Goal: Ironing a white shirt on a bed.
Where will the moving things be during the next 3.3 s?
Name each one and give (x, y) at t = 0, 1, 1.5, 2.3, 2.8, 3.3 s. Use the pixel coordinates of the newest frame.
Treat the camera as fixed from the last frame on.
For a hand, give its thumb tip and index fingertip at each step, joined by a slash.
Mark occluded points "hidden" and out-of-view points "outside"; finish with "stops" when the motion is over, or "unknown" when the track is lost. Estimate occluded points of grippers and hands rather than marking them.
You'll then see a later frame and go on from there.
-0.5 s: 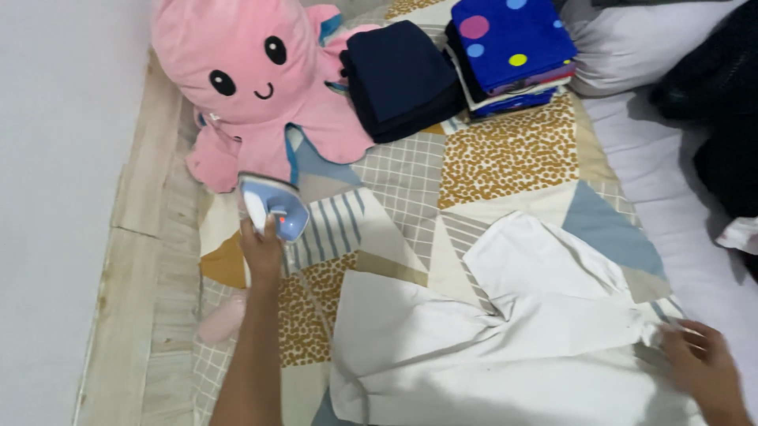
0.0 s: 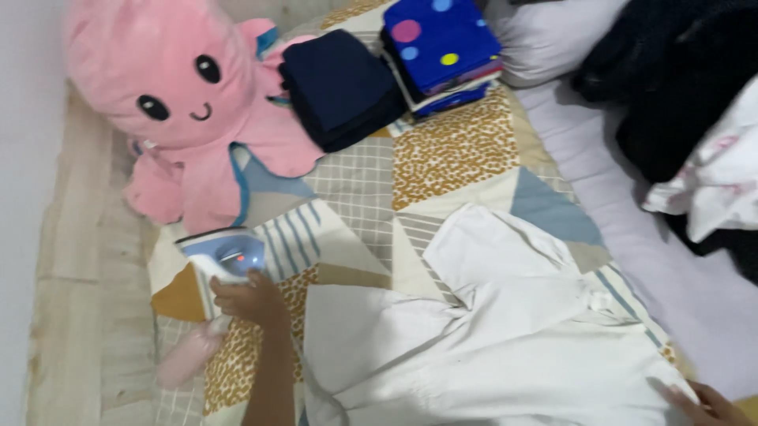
white short-sleeved shirt: (480, 353) (511, 292) (212, 291) (393, 255) (394, 251) (404, 247)
left hand: (263, 263)/(230, 270) (351, 237)/(349, 226) outside (546, 349)/(526, 317) (461, 356)/(447, 361) (466, 357)/(455, 358)
right hand: (671, 378)/(688, 383) (753, 218)/(753, 203) outside (513, 146)/(520, 122) (545, 261)/(543, 267) (549, 344)/(562, 319)

